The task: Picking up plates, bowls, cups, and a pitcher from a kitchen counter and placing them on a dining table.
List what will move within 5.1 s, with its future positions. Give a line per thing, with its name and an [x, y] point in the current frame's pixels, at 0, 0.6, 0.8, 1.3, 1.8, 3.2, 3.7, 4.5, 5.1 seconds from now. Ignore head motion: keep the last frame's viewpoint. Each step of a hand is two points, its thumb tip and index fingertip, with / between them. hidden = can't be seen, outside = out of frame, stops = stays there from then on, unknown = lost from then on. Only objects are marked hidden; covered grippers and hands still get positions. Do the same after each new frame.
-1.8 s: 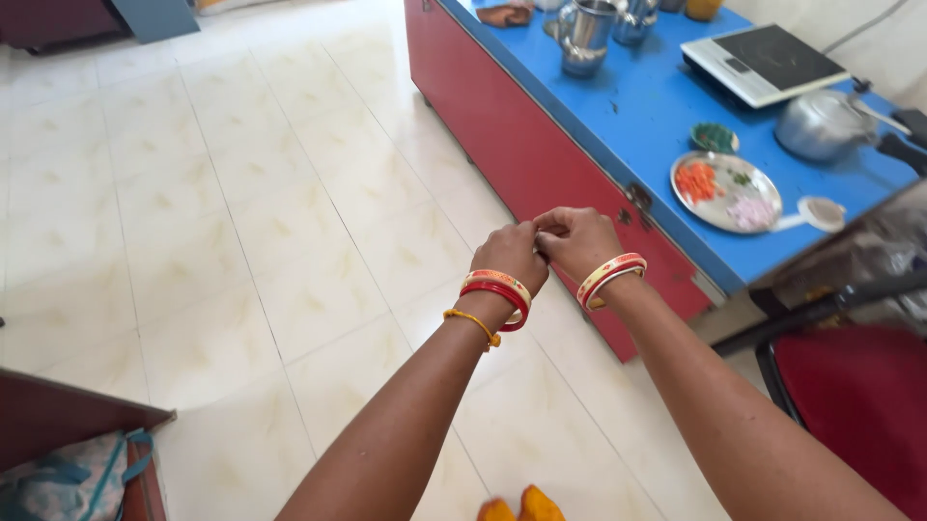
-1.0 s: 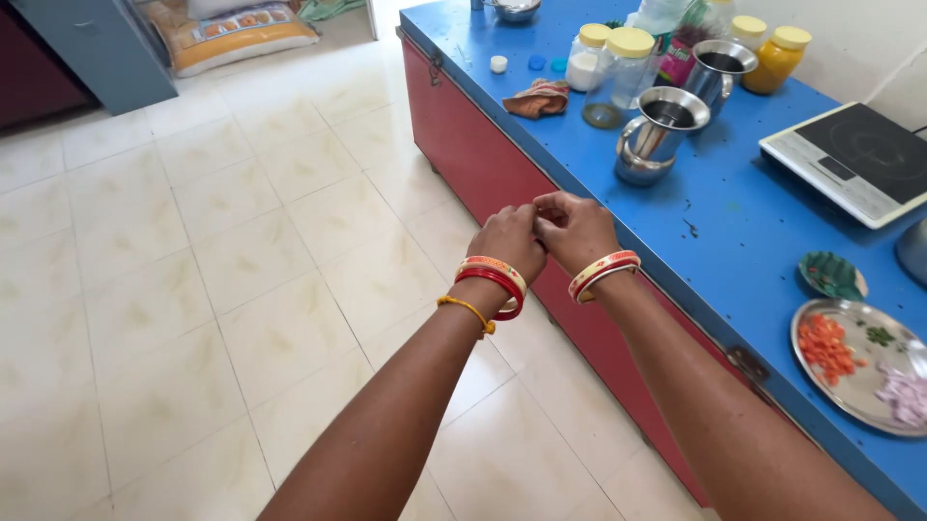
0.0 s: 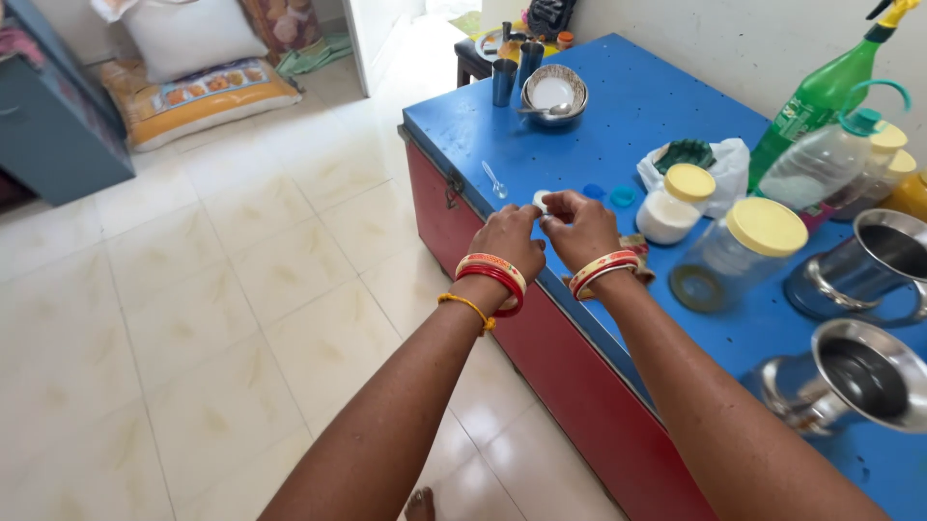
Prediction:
stack of patterned and steel bowls with spoons: [553, 95] [553, 95] [553, 95] [553, 95] [578, 90] [578, 105] [574, 109] [555, 102] [492, 110]
left hand: [540, 243]/[535, 213] [540, 120]/[528, 111] [535, 101]/[522, 91] [546, 100]/[531, 102] [551, 97]/[534, 104] [557, 103]/[550, 80] [550, 106]/[547, 85] [524, 94]/[517, 79] [458, 107]/[442, 91]
right hand: [546, 218]/[548, 200] [573, 118]/[591, 106] [578, 100]/[600, 90] [596, 97]/[622, 94] [592, 105]/[620, 112] [589, 121]/[594, 128] [591, 124]/[592, 134] [577, 114]/[577, 129] [520, 117]/[524, 130]

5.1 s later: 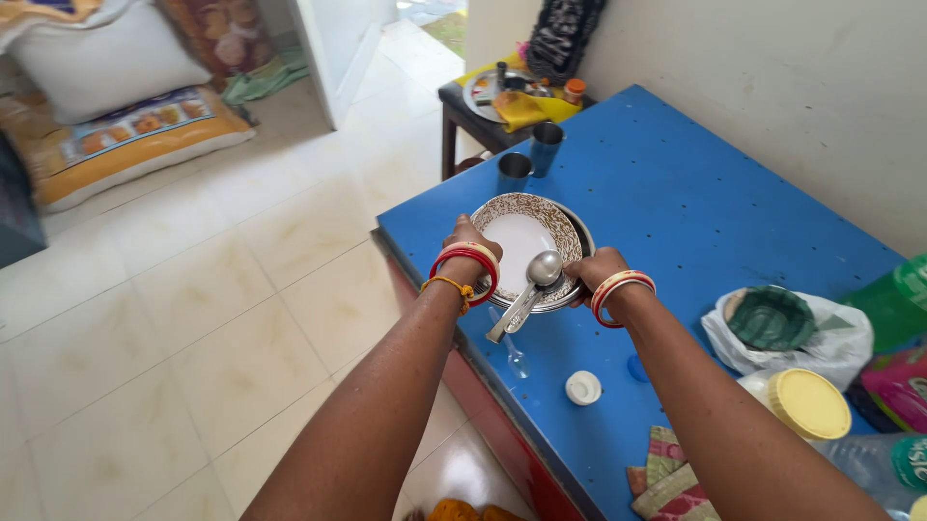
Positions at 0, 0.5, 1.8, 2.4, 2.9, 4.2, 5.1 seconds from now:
stack of patterned and steel bowls with spoons: [529, 252] [436, 303] outside outside outside outside outside
left hand: [487, 252]/[462, 221] [393, 313]/[361, 282] outside outside outside outside outside
right hand: [566, 264]/[569, 277] [476, 310]/[483, 320] outside outside outside outside outside

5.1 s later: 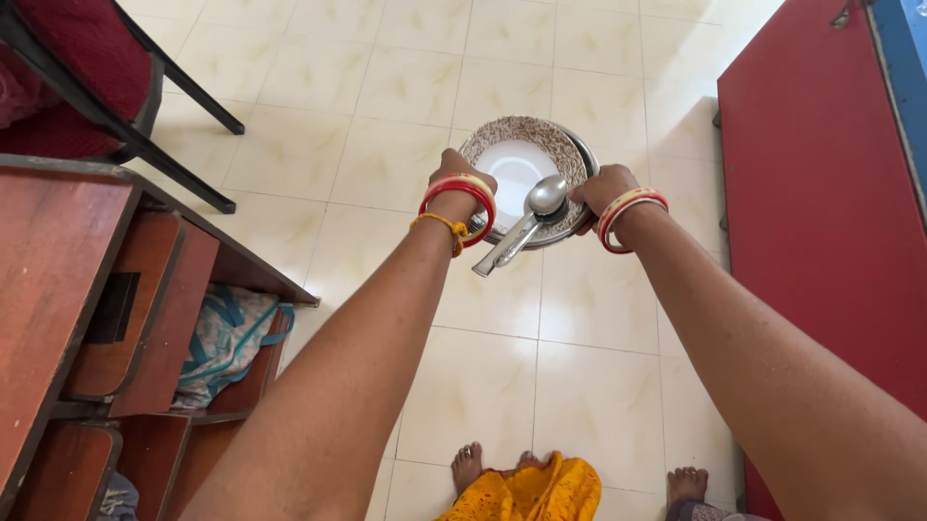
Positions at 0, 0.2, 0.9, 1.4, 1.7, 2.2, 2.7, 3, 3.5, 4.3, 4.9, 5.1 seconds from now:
stack of patterned and steel bowls with spoons: [527, 181] [522, 188] [494, 259] [443, 366] [421, 424] [392, 515] outside outside outside outside outside outside
left hand: [483, 188]/[457, 171] [481, 197]/[453, 179] [445, 276]/[412, 249] [388, 392]/[353, 354] [366, 452]/[326, 410] outside/[295, 498] outside outside outside outside outside outside
right hand: [571, 188]/[580, 203] [568, 193]/[576, 205] [547, 264]/[554, 272] [501, 368]/[514, 374] [480, 428]/[497, 426] [451, 520]/[470, 516] outside outside outside outside outside outside

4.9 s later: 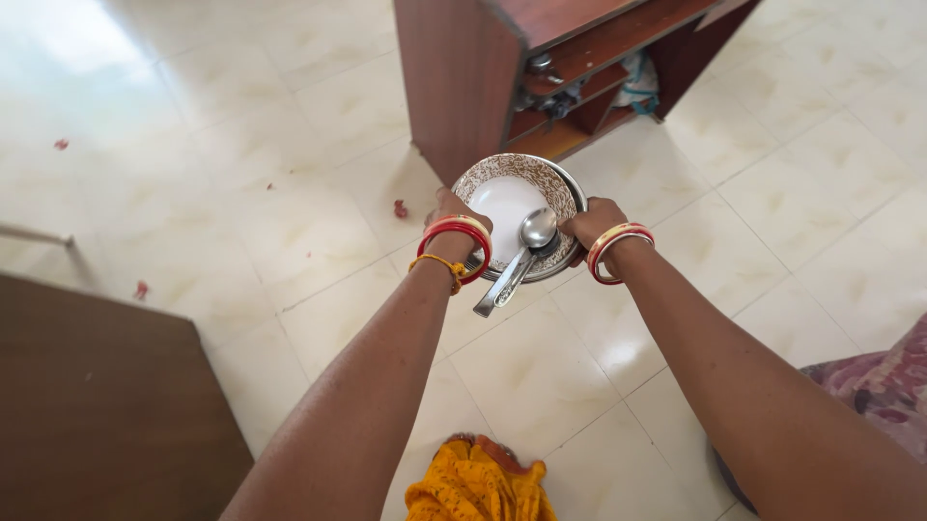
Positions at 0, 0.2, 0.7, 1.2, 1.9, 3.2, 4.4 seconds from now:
stack of patterned and steel bowls with spoons: [517, 217] [482, 225] [372, 235] [182, 288] hidden hidden hidden
left hand: [478, 227]/[442, 200] [449, 237]/[410, 214] [368, 251]/[326, 231] [235, 290]/[179, 275] outside outside outside
right hand: [561, 221]/[566, 226] [531, 223]/[536, 226] [446, 216]/[452, 218] [324, 212]/[333, 211] [1, 286]/[28, 278] outside outside

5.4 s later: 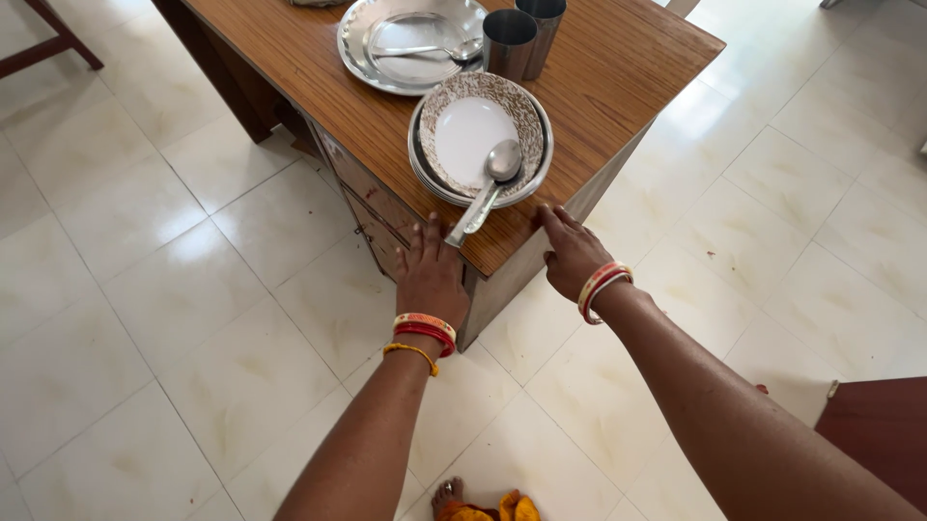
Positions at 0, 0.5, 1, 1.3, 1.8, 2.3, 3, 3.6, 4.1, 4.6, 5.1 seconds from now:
left hand: [450, 266]/[451, 230] [463, 287]/[466, 248] [524, 283]/[513, 234] [583, 295]/[577, 245] [675, 341]/[680, 297] [766, 404]/[772, 369] outside/[906, 502] [843, 480]/[863, 444] [746, 434]/[747, 405] [695, 374]/[674, 355] [707, 398]/[684, 376]
right hand: [553, 255]/[543, 205] [541, 249]/[529, 219] [556, 252]/[564, 227] [605, 264]/[619, 245] [709, 323]/[712, 314] [812, 404]/[816, 395] outside outside [829, 476]/[834, 464] [731, 398]/[739, 392] [731, 411]/[739, 407]

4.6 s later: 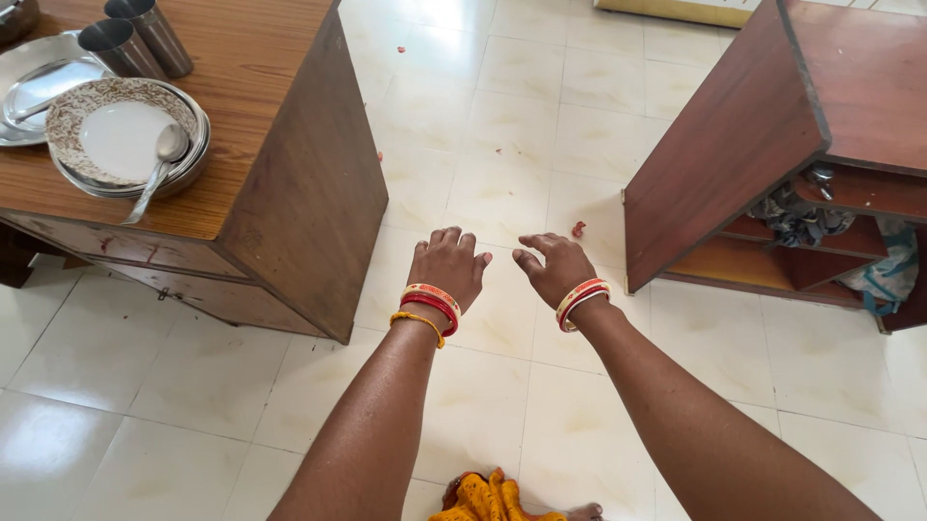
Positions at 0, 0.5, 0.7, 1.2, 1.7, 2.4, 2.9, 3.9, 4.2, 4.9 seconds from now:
left hand: [485, 254]/[467, 250] [502, 265]/[483, 260] [520, 271]/[501, 269] [565, 283]/[547, 274] [622, 285]/[602, 278] [765, 338]/[738, 327] outside/[919, 413] outside outside outside
right hand: [516, 252]/[523, 242] [523, 260]/[530, 252] [542, 265]/[551, 255] [587, 284]/[596, 275] [657, 286]/[665, 278] [808, 341]/[811, 333] outside outside outside outside

